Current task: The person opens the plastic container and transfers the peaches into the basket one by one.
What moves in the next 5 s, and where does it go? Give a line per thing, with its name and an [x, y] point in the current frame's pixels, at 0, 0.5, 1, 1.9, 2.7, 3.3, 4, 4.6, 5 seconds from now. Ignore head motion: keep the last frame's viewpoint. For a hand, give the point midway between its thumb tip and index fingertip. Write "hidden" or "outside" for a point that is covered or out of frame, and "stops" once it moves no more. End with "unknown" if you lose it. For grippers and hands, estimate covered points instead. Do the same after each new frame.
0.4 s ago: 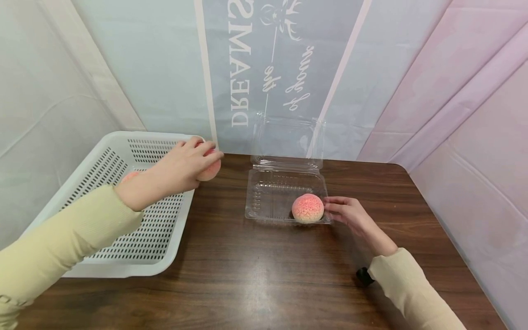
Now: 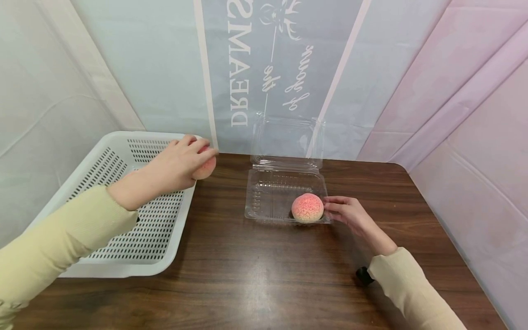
pink and yellow peach: [201, 164] [195, 163] [188, 161] [176, 165] [170, 173] [168, 183] [166, 193] [165, 200] [165, 203]
left hand: [205, 163] [198, 162] [190, 161] [180, 168] [174, 175] [170, 185] [167, 198] [171, 202] [172, 205]

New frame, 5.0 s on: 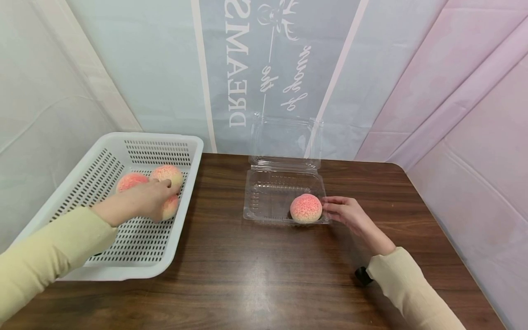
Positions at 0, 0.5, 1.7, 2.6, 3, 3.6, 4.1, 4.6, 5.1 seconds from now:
left hand: [170, 206] [168, 196] [179, 182] [194, 176] [202, 173] [210, 170] [217, 168] [223, 166] [230, 167]

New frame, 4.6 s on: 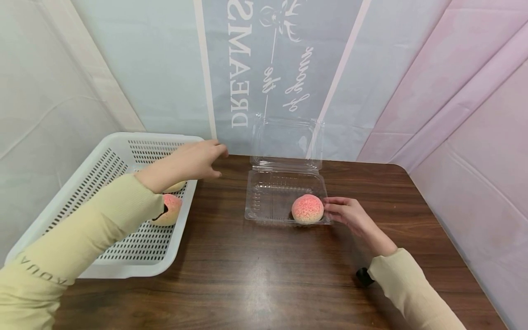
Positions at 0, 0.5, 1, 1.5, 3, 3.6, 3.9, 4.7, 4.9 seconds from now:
left hand: [225, 167] [232, 167] [238, 168] [245, 169] [260, 177] [266, 180] [268, 181] [274, 188] [275, 189]

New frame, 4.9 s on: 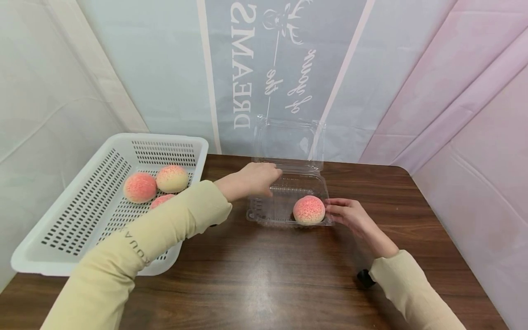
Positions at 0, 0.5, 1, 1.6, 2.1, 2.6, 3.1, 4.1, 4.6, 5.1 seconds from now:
left hand: [277, 190] [282, 192] [285, 196] [291, 200] [295, 203] [298, 205] [300, 207] [305, 205] [310, 206] [313, 208]

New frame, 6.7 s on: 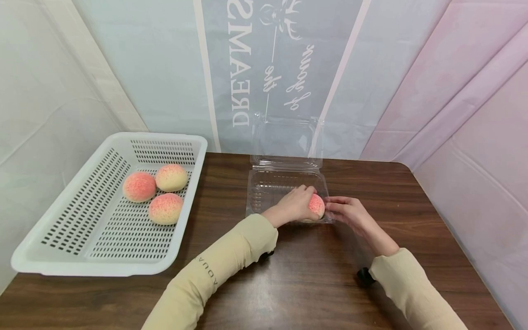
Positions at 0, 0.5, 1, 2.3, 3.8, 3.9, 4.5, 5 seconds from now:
pink and yellow peach: [309, 207] [303, 205] [297, 203] [293, 199] [294, 189] [294, 188] [291, 185] [289, 182]
left hand: [322, 207] [317, 206] [310, 203] [307, 202] [304, 191] [304, 190] [300, 185] [299, 183]

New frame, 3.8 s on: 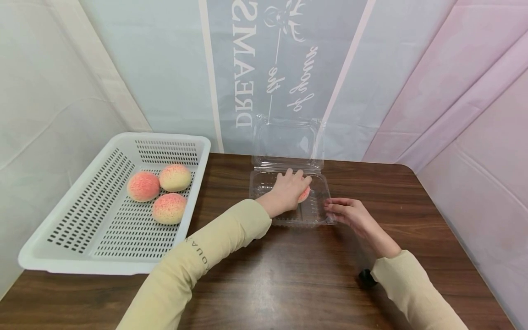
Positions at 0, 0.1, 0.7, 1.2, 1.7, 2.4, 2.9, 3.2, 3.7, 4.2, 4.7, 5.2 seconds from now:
pink and yellow peach: [296, 190] [296, 189] [294, 186] [292, 183] [290, 181] [288, 179] [285, 177] [282, 176] [278, 176] [275, 175] [271, 175] [265, 174]
left hand: [307, 192] [306, 191] [303, 186] [302, 184] [300, 182] [297, 180] [291, 179] [288, 178] [286, 176] [282, 175] [283, 173] [276, 173]

